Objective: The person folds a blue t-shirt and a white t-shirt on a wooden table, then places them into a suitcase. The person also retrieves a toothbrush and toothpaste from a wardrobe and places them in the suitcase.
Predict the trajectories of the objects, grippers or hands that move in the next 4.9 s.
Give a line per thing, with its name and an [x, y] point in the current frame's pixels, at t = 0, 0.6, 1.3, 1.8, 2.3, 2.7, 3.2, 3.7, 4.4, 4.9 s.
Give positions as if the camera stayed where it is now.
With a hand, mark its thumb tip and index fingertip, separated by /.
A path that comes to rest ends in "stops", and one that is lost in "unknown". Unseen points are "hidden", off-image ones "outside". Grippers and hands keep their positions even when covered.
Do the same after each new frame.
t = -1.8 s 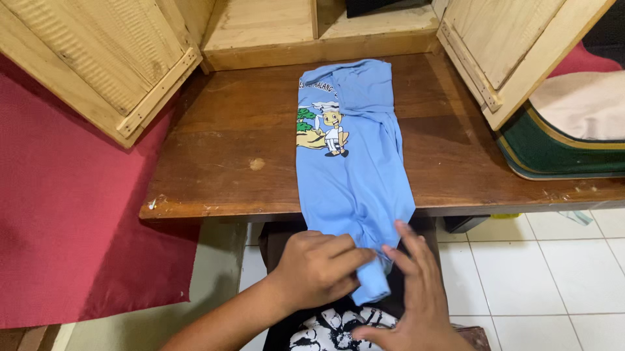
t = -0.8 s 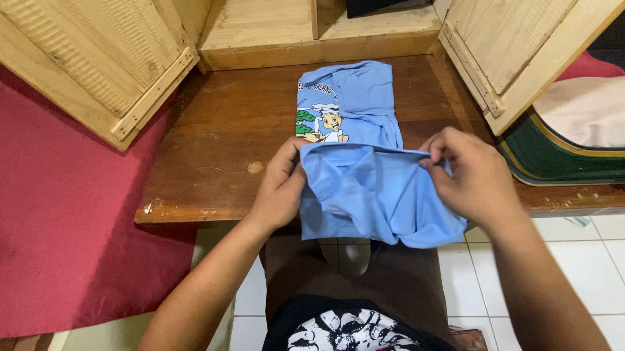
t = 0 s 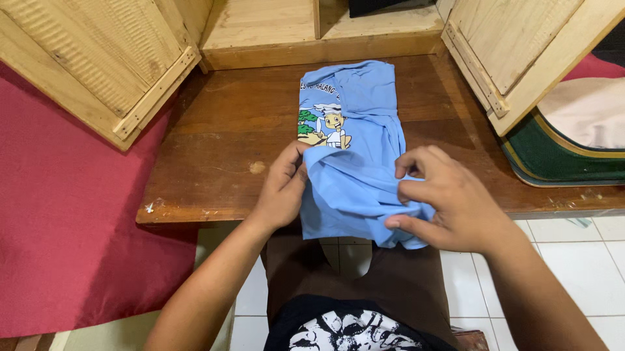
blue printed t-shirt: [356, 161] [359, 161] [358, 171] [357, 167] [360, 159] [351, 139] [349, 139] [347, 139] [356, 135] [348, 137]
left hand: [314, 160]/[320, 160] [314, 169]/[319, 167] [312, 255]/[305, 236] [323, 217]/[309, 203] [297, 169]/[290, 135] [313, 128]/[289, 104] [308, 125]/[289, 103] [306, 124]/[287, 102] [307, 123]/[292, 125] [303, 130]/[301, 128]
right hand: [386, 225]/[408, 203] [411, 206]/[417, 205] [428, 266]/[447, 249] [425, 220]/[437, 211] [430, 192]/[442, 163] [386, 141]/[425, 112] [394, 154]/[402, 134] [367, 135]/[376, 143] [403, 146]/[407, 141] [402, 147]/[394, 155]

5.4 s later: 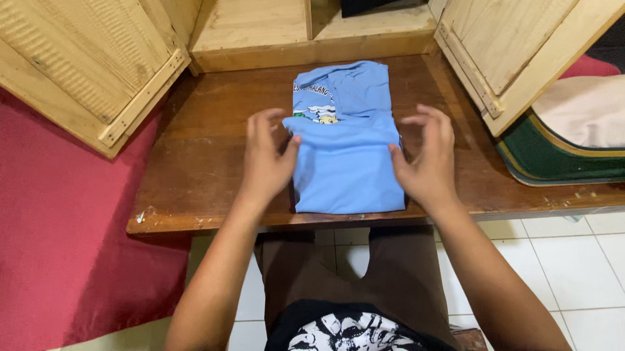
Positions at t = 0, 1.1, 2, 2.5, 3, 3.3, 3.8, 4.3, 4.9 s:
blue printed t-shirt: [345, 138] [345, 135] [344, 131] [366, 132] [360, 150] [359, 146] [356, 146] [352, 142] [348, 125]
left hand: [298, 137]/[279, 110] [307, 148]/[308, 115] [306, 176]/[315, 171] [312, 114]/[317, 124] [321, 127]/[319, 136] [312, 128]/[299, 118] [357, 132]/[355, 103] [339, 132]/[324, 105] [344, 124]/[335, 99]
right hand: [395, 148]/[411, 125] [388, 140]/[369, 128] [385, 172]/[378, 160] [419, 107]/[400, 122] [403, 124]/[399, 137] [411, 125]/[418, 124] [348, 156]/[352, 122] [348, 151]/[373, 108] [360, 120]/[363, 95]

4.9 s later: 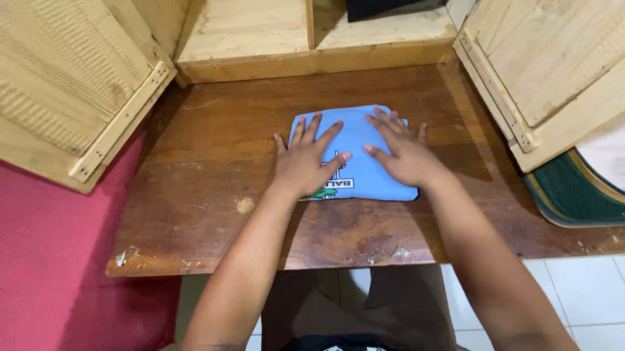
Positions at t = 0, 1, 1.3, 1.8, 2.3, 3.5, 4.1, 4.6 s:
left hand: [350, 156]/[340, 125] [312, 135]/[304, 119] [299, 127]/[295, 126] [298, 126]/[287, 116] [334, 144]/[319, 117] [342, 172]/[331, 126] [324, 148]/[285, 140] [316, 149]/[293, 136]
right hand: [368, 149]/[371, 118] [371, 144]/[388, 117] [392, 131]/[408, 139] [396, 144]/[413, 129] [364, 155]/[386, 115] [384, 147]/[386, 121] [378, 146]/[404, 148] [388, 146]/[396, 138]

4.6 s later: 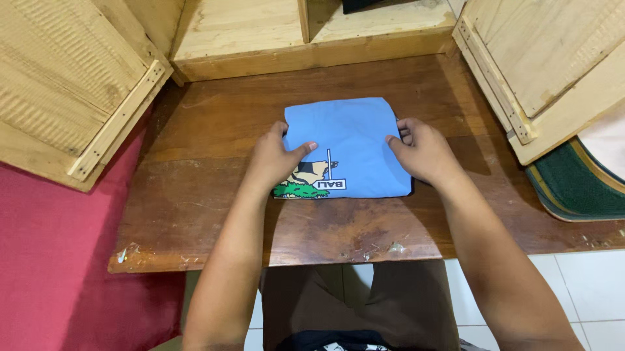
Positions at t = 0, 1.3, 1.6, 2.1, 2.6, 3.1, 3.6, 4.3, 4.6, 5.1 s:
blue printed t-shirt: [342, 148] [348, 147] [347, 139] [347, 143] [355, 150] [354, 150] [351, 153] [357, 156] [355, 155] [357, 140]
left hand: [314, 145]/[292, 132] [309, 128]/[307, 115] [303, 127]/[301, 109] [303, 123]/[296, 90] [305, 114]/[313, 108] [302, 109]/[307, 108] [301, 111]/[307, 108] [317, 120]/[311, 111] [311, 119]/[304, 114] [310, 120]/[308, 111]
right hand: [388, 140]/[396, 132] [409, 103]/[377, 112] [401, 108]/[382, 113] [410, 95]/[393, 86] [407, 101]/[406, 106] [405, 106]/[405, 94] [379, 123]/[386, 111] [394, 108]/[395, 96] [388, 109]/[387, 109] [405, 100]/[390, 96]

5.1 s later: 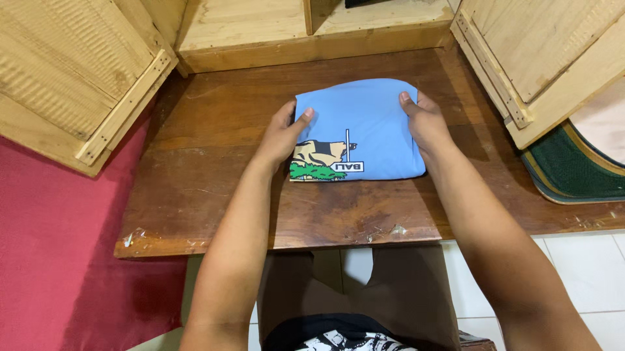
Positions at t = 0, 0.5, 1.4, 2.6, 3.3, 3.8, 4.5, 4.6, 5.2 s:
blue printed t-shirt: [356, 132] [354, 139] [353, 144] [299, 36] outside outside outside outside outside
left hand: [311, 112]/[309, 104] [308, 113]/[307, 105] [312, 112]/[319, 112] outside/[259, 8] outside outside outside outside outside
right hand: [401, 93]/[387, 90] [400, 97]/[385, 98] [395, 100]/[379, 107] outside outside outside outside outside outside

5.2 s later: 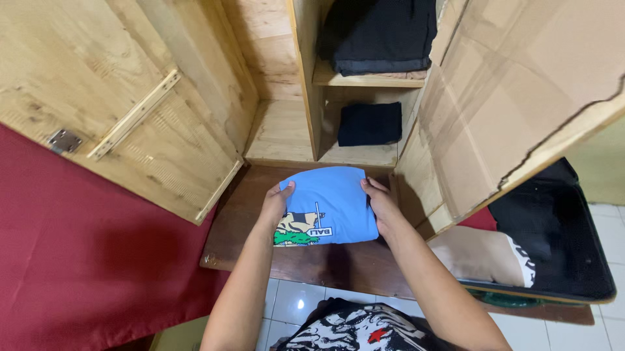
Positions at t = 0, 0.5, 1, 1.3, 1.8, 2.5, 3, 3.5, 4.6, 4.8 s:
blue printed t-shirt: [325, 207] [386, 273] [501, 341] [540, 331] [546, 276] [552, 254] [549, 226] [534, 204] [523, 187] [525, 189]
left hand: [291, 183]/[299, 184] [344, 252]/[348, 250] [451, 315]/[451, 310] [494, 297]/[496, 294] [511, 240]/[512, 241] [517, 224]/[515, 227] [506, 205]/[501, 206] [497, 183]/[489, 184] [500, 171]/[489, 162] [517, 177]/[511, 166]
right hand: [363, 182]/[356, 178] [426, 238]/[408, 235] [551, 312]/[525, 301] [595, 309]/[570, 295] [600, 256]/[580, 247] [596, 233]/[578, 229] [596, 212]/[582, 201] [567, 191]/[557, 182] [544, 178]/[548, 160] [530, 180]/[533, 169]

